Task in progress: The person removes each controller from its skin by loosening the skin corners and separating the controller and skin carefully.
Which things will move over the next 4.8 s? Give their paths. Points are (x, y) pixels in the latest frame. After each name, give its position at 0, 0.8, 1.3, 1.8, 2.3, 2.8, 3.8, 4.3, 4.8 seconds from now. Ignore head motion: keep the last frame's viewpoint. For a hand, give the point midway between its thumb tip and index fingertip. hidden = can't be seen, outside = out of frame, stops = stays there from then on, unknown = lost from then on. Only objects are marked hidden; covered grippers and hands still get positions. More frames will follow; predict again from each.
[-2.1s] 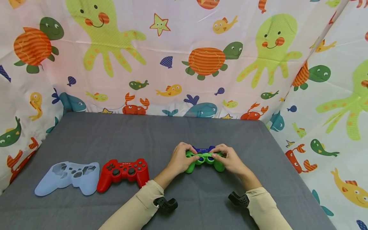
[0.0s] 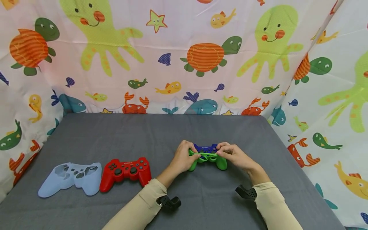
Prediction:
dark blue game controller: (206, 151) (207, 151) (206, 151) (206, 151) (206, 151) (206, 151) (204, 143) stops
green silicone controller skin: (208, 158) (208, 157) (207, 157) (206, 157) (206, 157) (206, 157) (204, 149) stops
left hand: (200, 154) (201, 153) (199, 152) (197, 153) (197, 154) (196, 157) (192, 151) stops

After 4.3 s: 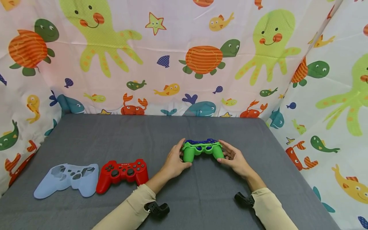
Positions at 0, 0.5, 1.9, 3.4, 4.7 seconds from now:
left hand: (191, 151) (191, 150) (192, 158) (191, 158) (190, 151)

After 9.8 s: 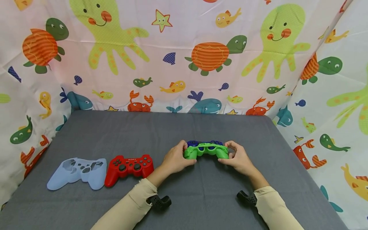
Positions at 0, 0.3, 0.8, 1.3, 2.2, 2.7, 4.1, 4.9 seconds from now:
left hand: (193, 155) (192, 154) (196, 152) (194, 147) (193, 151) (192, 151) stops

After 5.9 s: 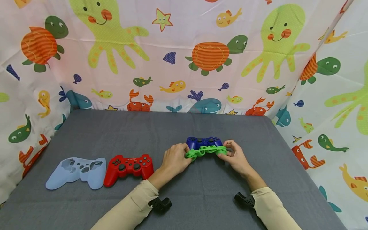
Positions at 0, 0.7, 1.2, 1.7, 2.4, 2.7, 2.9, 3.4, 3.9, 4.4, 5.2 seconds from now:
green silicone controller skin: (206, 151) (205, 152) (206, 154) (209, 155) (211, 155) (211, 156) stops
left hand: (191, 156) (187, 156) (197, 158) (201, 157) (192, 145) stops

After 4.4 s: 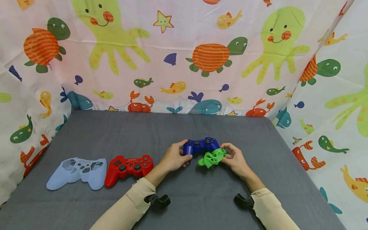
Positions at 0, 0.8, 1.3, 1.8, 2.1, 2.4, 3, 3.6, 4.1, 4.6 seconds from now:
dark blue game controller: (201, 145) (202, 146) (202, 146) (202, 146) (202, 146) (202, 147) (202, 145) (193, 140) (191, 140) (189, 142)
green silicone controller skin: (212, 158) (212, 159) (212, 159) (213, 157) (214, 158) (215, 159) (220, 157) (227, 155) stops
left hand: (191, 147) (191, 147) (192, 147) (192, 148) (192, 148) (192, 148) (191, 146) (183, 139) (181, 140) (179, 139)
right hand: (220, 152) (221, 156) (221, 157) (222, 158) (223, 159) (224, 160) (226, 161) stops

